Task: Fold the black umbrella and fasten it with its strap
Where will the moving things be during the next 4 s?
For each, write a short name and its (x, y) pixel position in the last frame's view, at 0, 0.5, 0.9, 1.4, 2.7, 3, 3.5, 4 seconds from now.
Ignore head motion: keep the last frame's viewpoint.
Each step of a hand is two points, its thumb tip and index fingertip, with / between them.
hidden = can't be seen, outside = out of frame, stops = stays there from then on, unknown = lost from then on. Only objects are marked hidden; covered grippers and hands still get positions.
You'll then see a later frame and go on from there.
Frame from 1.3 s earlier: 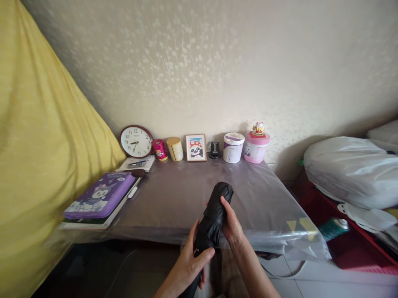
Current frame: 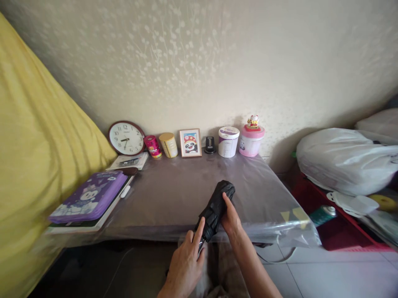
black folding umbrella: (215, 212) (215, 210) (207, 210) (205, 211) (202, 208) (200, 206) (202, 204) (207, 200)
left hand: (200, 247)/(201, 220) (203, 249)/(205, 222) (200, 244)/(198, 219) (198, 245)/(199, 220) (186, 238)/(191, 217) (182, 234)/(188, 216) (189, 229)/(183, 212) (196, 233)/(187, 214)
right hand: (222, 194)/(216, 195) (221, 193)/(216, 194) (214, 203)/(218, 197) (206, 205)/(208, 208) (238, 208)/(238, 211) (239, 208)/(237, 210) (239, 209)/(236, 210) (241, 210)/(237, 211)

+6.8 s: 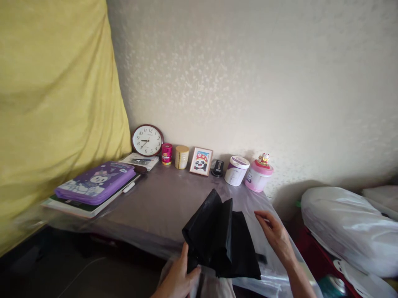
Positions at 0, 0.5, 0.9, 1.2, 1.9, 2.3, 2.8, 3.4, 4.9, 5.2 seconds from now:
black folding umbrella: (218, 234) (219, 241) (220, 242) (217, 242) (217, 247) (220, 245) stops
right hand: (258, 217)/(254, 214) (224, 208)/(212, 202) (221, 206)/(216, 206) (206, 203)/(202, 205) (206, 212)/(202, 214) (218, 216)/(214, 212) (218, 200)/(219, 201) (222, 196)/(222, 202) (221, 199)/(222, 202) (218, 197)/(219, 200)

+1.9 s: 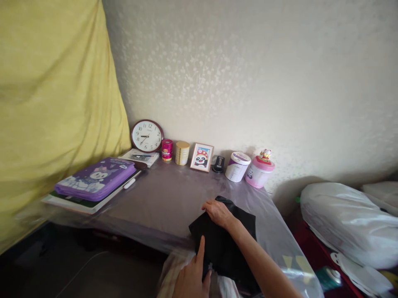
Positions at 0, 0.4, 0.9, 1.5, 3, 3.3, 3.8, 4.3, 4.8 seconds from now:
right hand: (207, 208)/(203, 210) (220, 212)/(216, 208) (219, 196)/(220, 197) (224, 192)/(224, 198) (223, 196)/(223, 198) (220, 193)/(221, 196) (220, 193)/(219, 192) (220, 195)/(219, 195) (219, 192)/(220, 195)

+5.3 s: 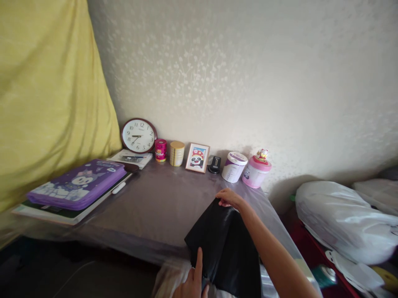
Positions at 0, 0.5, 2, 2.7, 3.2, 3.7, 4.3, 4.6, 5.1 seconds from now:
left hand: (197, 288)/(200, 250) (197, 287)/(200, 250) (199, 281)/(192, 251) stops

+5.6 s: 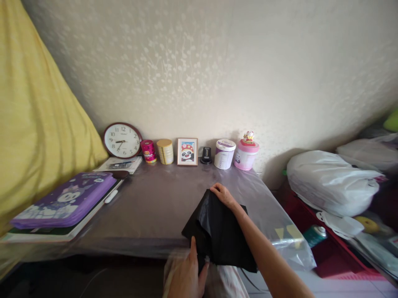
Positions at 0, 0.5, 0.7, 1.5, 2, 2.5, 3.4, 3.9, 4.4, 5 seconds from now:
right hand: (211, 188)/(212, 191) (210, 189)/(211, 192) (210, 189)/(211, 192) (206, 218)/(201, 216) (212, 188)/(209, 189) (231, 187)/(227, 188) (242, 210)/(239, 209) (221, 198)/(220, 194) (220, 228)/(218, 223) (213, 221)/(204, 216)

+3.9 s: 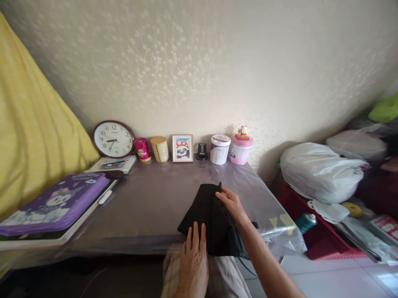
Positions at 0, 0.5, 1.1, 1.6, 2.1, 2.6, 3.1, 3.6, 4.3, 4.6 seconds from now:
black folding umbrella: (211, 221) (209, 220) (209, 219) (209, 221) (209, 221) (211, 222) (205, 212) (200, 201) (195, 208) (194, 208)
left hand: (197, 250)/(203, 227) (198, 250)/(203, 231) (197, 250)/(197, 231) (197, 249)/(194, 225) (195, 251)/(198, 228) (194, 253)/(196, 226) unknown
right hand: (216, 192)/(216, 188) (217, 221)/(214, 216) (210, 215)/(201, 211) (206, 200)/(201, 196) (204, 205)/(198, 202) (233, 185)/(227, 186) unknown

